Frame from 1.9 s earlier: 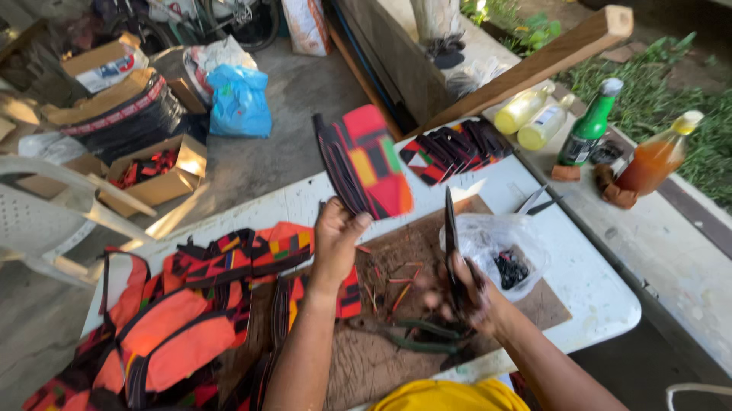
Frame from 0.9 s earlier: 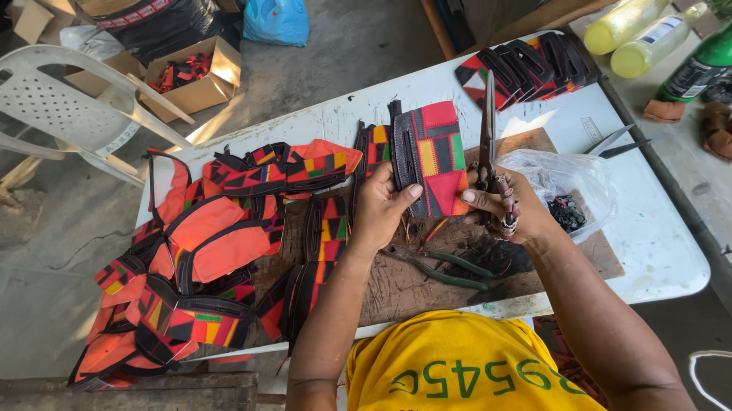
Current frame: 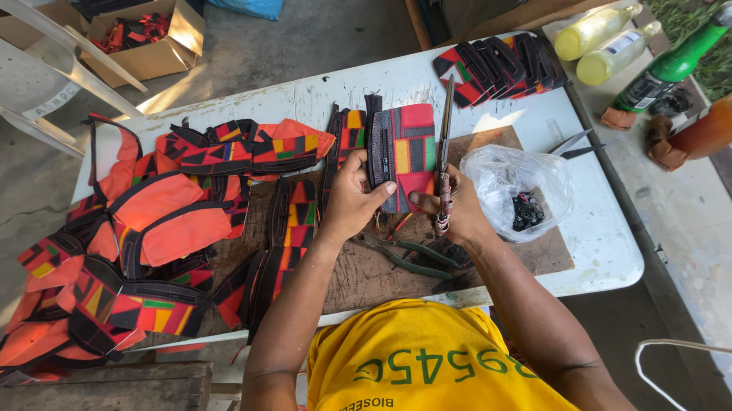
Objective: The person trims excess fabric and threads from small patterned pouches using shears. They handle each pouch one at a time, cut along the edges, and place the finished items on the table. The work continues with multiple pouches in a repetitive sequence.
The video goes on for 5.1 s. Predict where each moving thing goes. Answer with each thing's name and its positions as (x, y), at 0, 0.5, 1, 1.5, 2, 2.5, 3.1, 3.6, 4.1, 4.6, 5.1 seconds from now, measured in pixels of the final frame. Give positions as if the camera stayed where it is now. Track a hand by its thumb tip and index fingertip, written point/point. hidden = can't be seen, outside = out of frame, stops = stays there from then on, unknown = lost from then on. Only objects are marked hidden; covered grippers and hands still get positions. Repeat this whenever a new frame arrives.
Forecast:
patterned zipper pouch: (401, 156) (406, 161) (414, 181) (376, 228) (377, 231) (405, 240) (396, 247) (371, 179) (369, 177) (366, 214) (366, 249)
large shears with cloth-wrapped handle: (444, 160) (450, 159) (458, 189) (454, 212) (453, 211) (476, 174) (473, 200) (499, 194) (478, 207) (445, 212) (445, 212)
left hand: (393, 183)/(384, 158) (392, 168)/(382, 159) (386, 161)/(391, 159) (403, 185)/(410, 160) (406, 193)/(412, 167) (406, 211)/(416, 183) (399, 212)/(404, 199) (388, 203)/(390, 200) (389, 208)/(391, 206) (404, 222)/(399, 199) (392, 228)/(381, 204)
right hand: (409, 193)/(419, 172) (415, 202)/(426, 175) (423, 214)/(433, 181) (437, 226)/(452, 220) (438, 227)/(441, 222) (433, 202)/(455, 203) (488, 208)/(502, 195) (508, 208)/(519, 183) (496, 210)/(503, 194) (507, 193)/(506, 188) (526, 196)/(525, 192)

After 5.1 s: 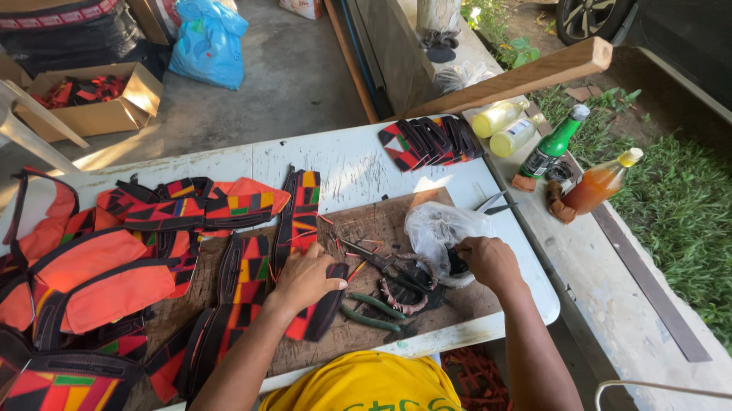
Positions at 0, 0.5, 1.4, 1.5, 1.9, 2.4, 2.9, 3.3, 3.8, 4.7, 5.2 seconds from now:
patterned zipper pouch: (317, 306) (340, 321) (341, 298) (338, 298) (339, 295) (296, 283) (354, 319) (356, 322) (357, 330) (361, 337) (356, 325)
small black zipper slider: hidden (410, 244) (365, 251) (364, 253) (360, 256) (356, 263) (353, 270) (354, 270) (352, 289) (360, 288) (369, 276)
left hand: (342, 284)/(332, 261) (363, 290)/(361, 283) (356, 260)/(354, 254) (358, 263)/(354, 256) (353, 257)/(351, 251) (206, 224)/(205, 216) (340, 271)/(344, 267) (342, 273)/(347, 267) (347, 289)/(351, 287) (355, 298)/(370, 274) (357, 288)/(359, 281)
right hand: (461, 253)/(460, 249) (420, 246)/(422, 244) (375, 254)/(376, 241) (375, 254)/(378, 240) (367, 268)/(370, 243) (383, 268)/(379, 262) (373, 286)/(370, 270) (368, 288)/(357, 266) (365, 301)/(348, 269) (370, 302)/(353, 274) (378, 289)/(368, 265)

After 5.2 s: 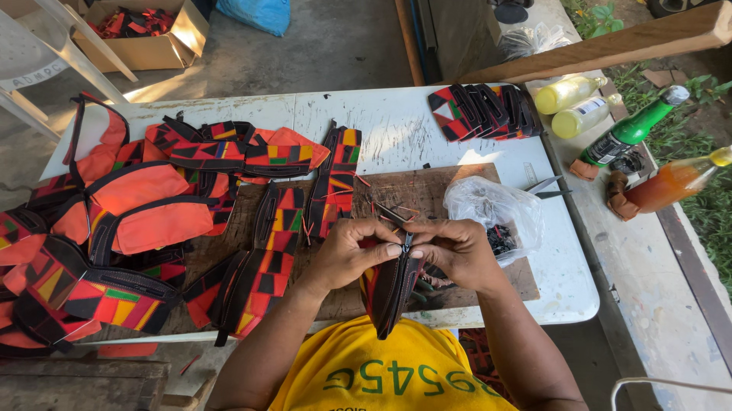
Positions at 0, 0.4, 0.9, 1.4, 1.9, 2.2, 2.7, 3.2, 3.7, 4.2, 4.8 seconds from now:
patterned zipper pouch: (390, 288) (393, 289) (391, 298) (386, 262) (366, 212) (366, 210) (403, 269) (429, 237) (411, 251) (398, 244) (412, 236)
small black zipper slider: (407, 241) (407, 247) (405, 256) hidden hidden hidden hidden hidden hidden hidden hidden
left hand: (395, 251)/(398, 245) (397, 254)/(400, 246) (398, 257)/(401, 252) (377, 208)/(378, 208) (356, 160)/(359, 159) (356, 159)/(359, 158) (416, 224)/(418, 215) (436, 253)/(425, 224) (407, 226)/(406, 226) (397, 208)/(405, 211) (410, 216)/(412, 202)
right hand: (415, 255)/(408, 230) (418, 256)/(410, 231) (412, 259)/(404, 250) (410, 261)/(419, 254) (391, 256)/(406, 242) (391, 260)/(406, 246) (417, 242)/(415, 235) (427, 232)/(426, 234) (410, 238)/(415, 235) (405, 229)/(413, 227) (414, 221)/(409, 214)

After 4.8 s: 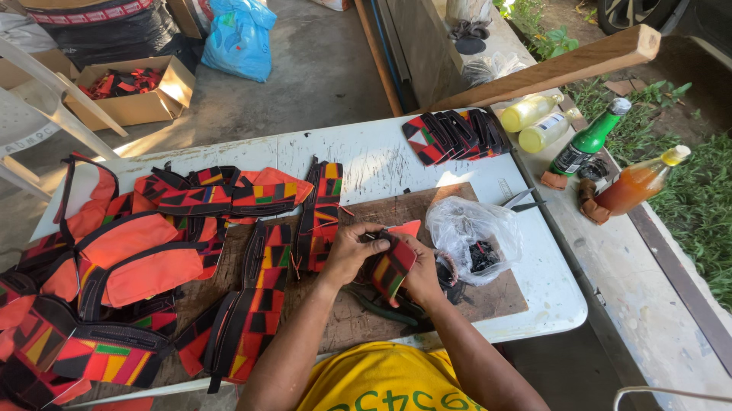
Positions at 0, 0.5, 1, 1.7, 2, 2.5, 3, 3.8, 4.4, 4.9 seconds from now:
patterned zipper pouch: (391, 263) (391, 218) (364, 209) (365, 217) (403, 221) (402, 222) (343, 226) (326, 234) (334, 235) (333, 247)
green-handled pliers: (383, 309) (383, 309) (383, 309) (383, 309) (383, 309) (383, 309) (383, 309) (387, 290) (453, 244) (405, 254)
left hand: (387, 243)/(388, 230) (355, 213)/(351, 209) (334, 228)/(332, 228) (326, 226)/(322, 216) (381, 224)/(378, 210) (381, 219)/(381, 211) (319, 209)/(317, 206) (318, 228)/(316, 213) (323, 236)/(320, 220) (319, 230)/(318, 219)
right hand: (392, 248)/(387, 241) (387, 256)/(387, 242) (390, 248)/(395, 236) (400, 244)/(400, 245) (391, 247)/(380, 239) (392, 250)/(383, 245) (421, 276)/(426, 261) (436, 311)/(426, 297) (455, 274)/(439, 263) (438, 281)/(432, 263)

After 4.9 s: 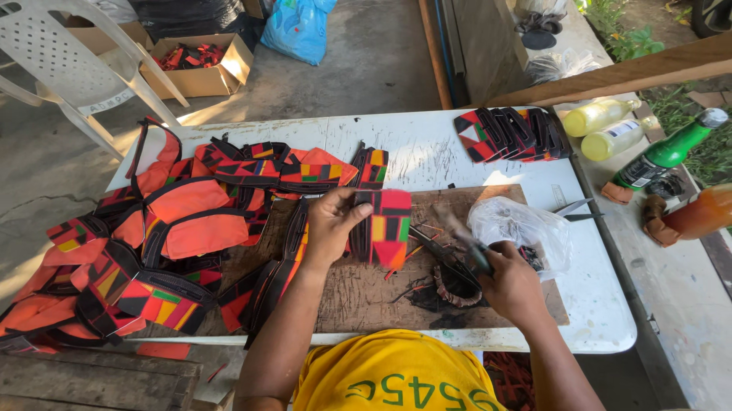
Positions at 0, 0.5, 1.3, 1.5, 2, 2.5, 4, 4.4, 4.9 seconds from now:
patterned zipper pouch: (381, 228) (421, 234) (433, 249) (432, 252) (383, 230) (382, 235) (382, 244) (392, 240) (394, 238)
green-handled pliers: (464, 240) (460, 253) (462, 273) (462, 275) (461, 270) (452, 253) (443, 242) (443, 235) (455, 235)
left hand: (369, 210)/(369, 199) (412, 228)/(409, 218) (424, 241)/(423, 227) (422, 242)/(423, 228) (371, 218)/(372, 217) (369, 220)/(370, 217) (395, 250)/(397, 226) (397, 240)/(392, 216) (403, 239)/(390, 214)
right hand: (482, 276)/(477, 257) (436, 234)/(460, 208) (445, 239)/(456, 232) (447, 239)/(455, 234) (452, 255)/(463, 235) (473, 279)/(473, 264) (479, 263)/(462, 242) (478, 261)/(462, 234) (486, 258)/(472, 234)

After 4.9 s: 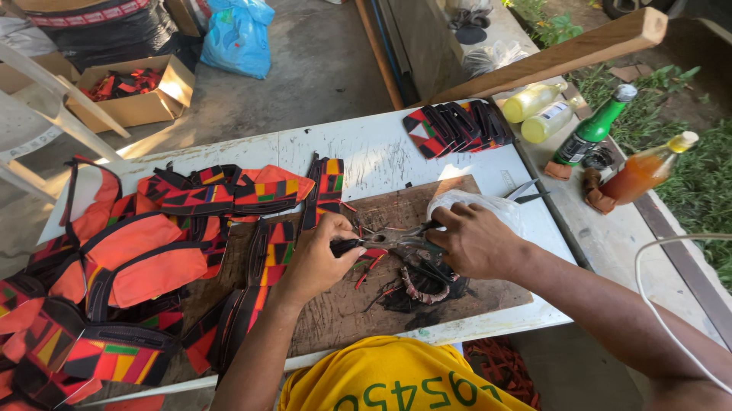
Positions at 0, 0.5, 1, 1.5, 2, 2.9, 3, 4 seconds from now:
patterned zipper pouch: (355, 249) (347, 246) (314, 188) (312, 186) (310, 202) (306, 211) (312, 211) (319, 226)
green-handled pliers: (412, 239) (417, 231) (391, 252) (377, 258) (369, 271) (366, 279) (363, 277) (389, 305)
left hand: (364, 249)/(347, 226) (338, 253)/(335, 237) (320, 211)/(308, 186) (332, 212)/(302, 180) (324, 223)/(313, 201) (321, 235)/(314, 212) (323, 233)/(314, 211) (309, 213)/(305, 200)
right hand: (447, 255)/(431, 234) (448, 251)/(436, 233) (402, 294)/(386, 276) (384, 293)/(377, 279) (378, 306)/(377, 287) (386, 317)/(365, 273) (379, 318)/(365, 287) (428, 286)/(434, 272)

